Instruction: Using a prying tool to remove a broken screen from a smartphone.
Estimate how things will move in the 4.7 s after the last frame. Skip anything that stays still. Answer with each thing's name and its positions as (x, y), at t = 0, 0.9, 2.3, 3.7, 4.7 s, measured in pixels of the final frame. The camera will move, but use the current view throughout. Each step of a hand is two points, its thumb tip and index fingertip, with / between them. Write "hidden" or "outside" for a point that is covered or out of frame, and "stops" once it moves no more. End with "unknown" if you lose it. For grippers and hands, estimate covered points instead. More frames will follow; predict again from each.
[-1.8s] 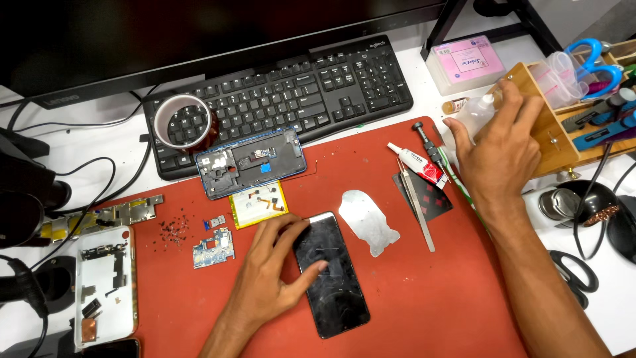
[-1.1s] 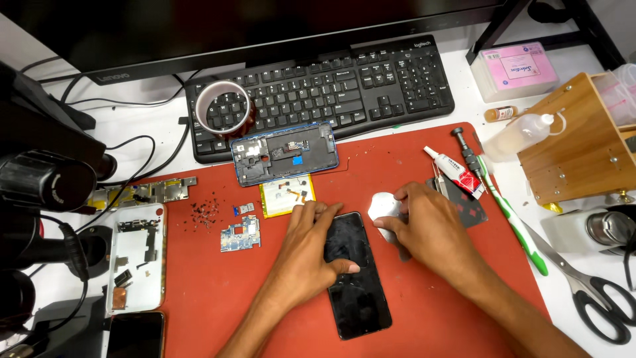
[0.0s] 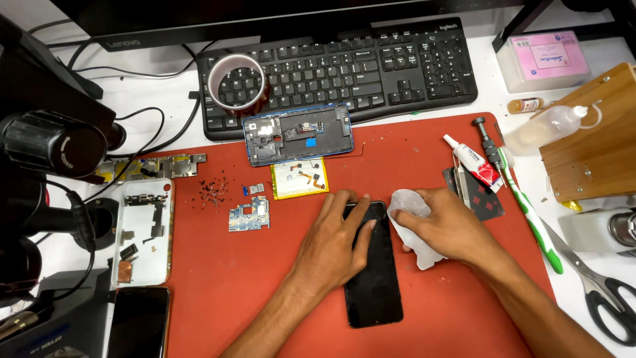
thin metal prying tool: (415, 228) (409, 229) (416, 276) (404, 222) (396, 216)
left hand: (372, 221)/(369, 198) (369, 216)/(365, 211) (370, 218)/(367, 213) (385, 334)/(363, 213) (382, 329)/(369, 217)
right hand: (394, 217)/(396, 226) (389, 217)/(395, 227) (404, 261)/(421, 268) (389, 212)/(396, 230) (388, 215)/(389, 221)

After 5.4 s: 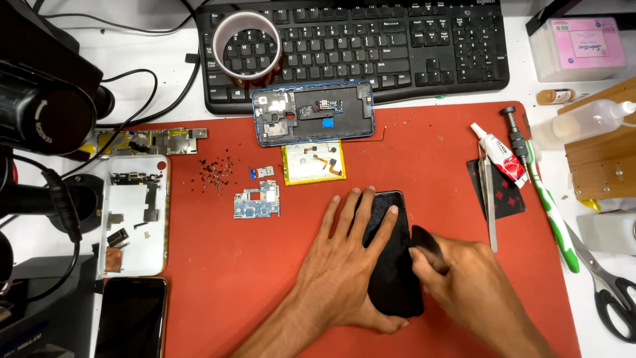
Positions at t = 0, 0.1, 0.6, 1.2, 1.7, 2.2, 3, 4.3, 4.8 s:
thin metal prying tool: (428, 249) (431, 256) (429, 252) (426, 222) (431, 261) (421, 205) (422, 223) (432, 270) (423, 223)
right hand: (418, 256)/(443, 272) (421, 262)/(447, 281) (416, 254)/(448, 275) (414, 230)/(412, 211) (418, 263)/(450, 285) (408, 207)/(426, 222) (409, 229)/(412, 210) (419, 271)/(449, 291) (409, 229)/(410, 207)

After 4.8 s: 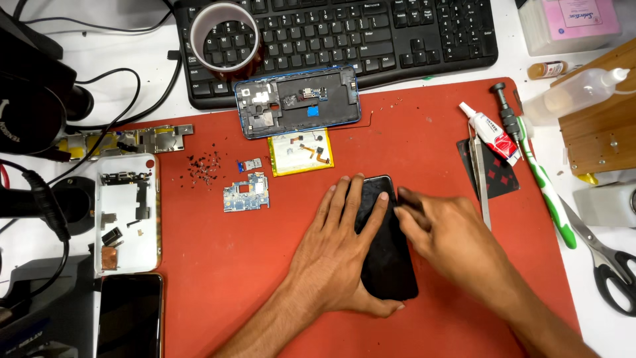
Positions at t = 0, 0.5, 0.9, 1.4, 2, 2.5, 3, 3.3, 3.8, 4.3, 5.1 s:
thin metal prying tool: (413, 207) (408, 188) (430, 233) (457, 231) (435, 202) (447, 179) (449, 177) (452, 161) (424, 201) (424, 202) (416, 208)
left hand: (398, 307)/(384, 195) (397, 307)/(383, 193) (395, 304)/(383, 193) (395, 308)/(382, 193) (383, 308)/(370, 193) (383, 308)/(372, 193) (383, 308)/(372, 193) (386, 305)/(368, 191) (402, 310)/(384, 197) stops
right hand: (400, 213)/(401, 191) (395, 190)/(421, 207) (412, 233)/(432, 256) (439, 228)/(425, 229) (421, 191)/(406, 193) (439, 163)/(419, 164) (436, 162)/(415, 165) (443, 144)/(421, 142) (404, 185)/(405, 193) (403, 185)/(410, 201) (406, 210)/(410, 213)

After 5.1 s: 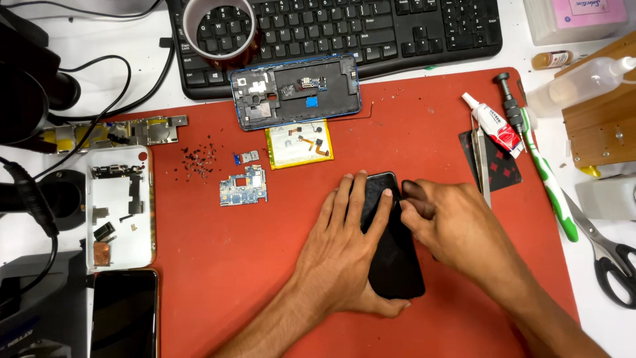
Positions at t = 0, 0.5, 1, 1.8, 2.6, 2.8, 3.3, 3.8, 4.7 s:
thin metal prying tool: (418, 201) (429, 246) (412, 183) (438, 242) (424, 232) (417, 203) (432, 259) (417, 204) (417, 208)
right hand: (408, 204)/(412, 207) (417, 248)/(439, 266) (403, 184)/(424, 200) (417, 233)/(435, 252) (412, 232)/(435, 250) (405, 205)/(410, 208) (421, 263)/(442, 279) (405, 206)/(405, 202) (407, 211)/(401, 201)

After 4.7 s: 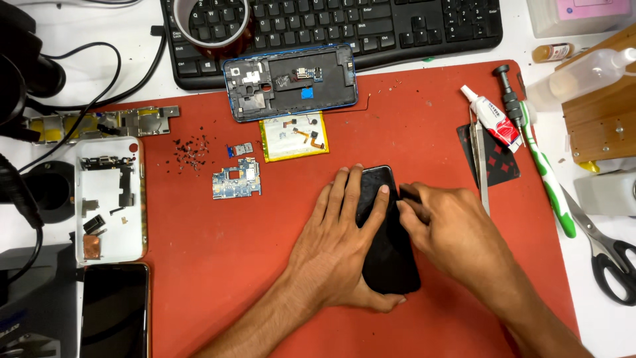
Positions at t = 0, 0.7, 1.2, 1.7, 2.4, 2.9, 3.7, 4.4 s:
thin metal prying tool: (414, 202) (423, 240) (433, 276) (404, 172) (409, 191) (429, 267) (430, 275) (423, 247)
right hand: (404, 205)/(398, 196) (411, 239)/(432, 259) (419, 278)/(438, 293) (397, 173)/(416, 190) (400, 191)/(399, 195) (418, 270)/(429, 281) (420, 278)/(430, 286) (413, 248)/(420, 260)

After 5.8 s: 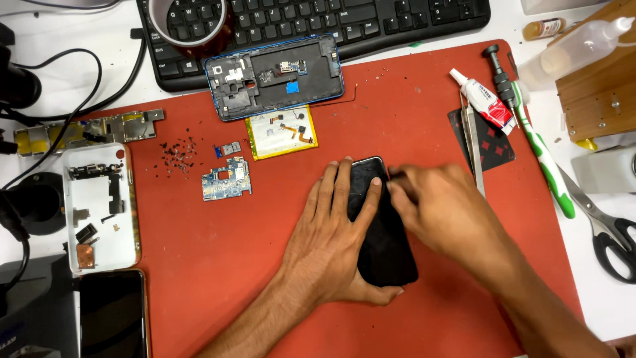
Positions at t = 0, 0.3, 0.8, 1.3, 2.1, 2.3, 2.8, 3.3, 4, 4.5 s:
thin metal prying tool: (401, 182) (427, 263) (413, 218) (401, 182) (401, 190) (393, 159) (427, 267) (403, 193) (431, 239) (440, 262)
right hand: (394, 185)/(411, 199) (417, 264)/(430, 277) (406, 219)/(402, 225) (393, 180)/(405, 196) (396, 191)/(411, 206) (389, 158)/(408, 179) (416, 269)/(430, 284) (396, 193)/(410, 212) (417, 231)/(418, 246) (419, 250)/(455, 268)

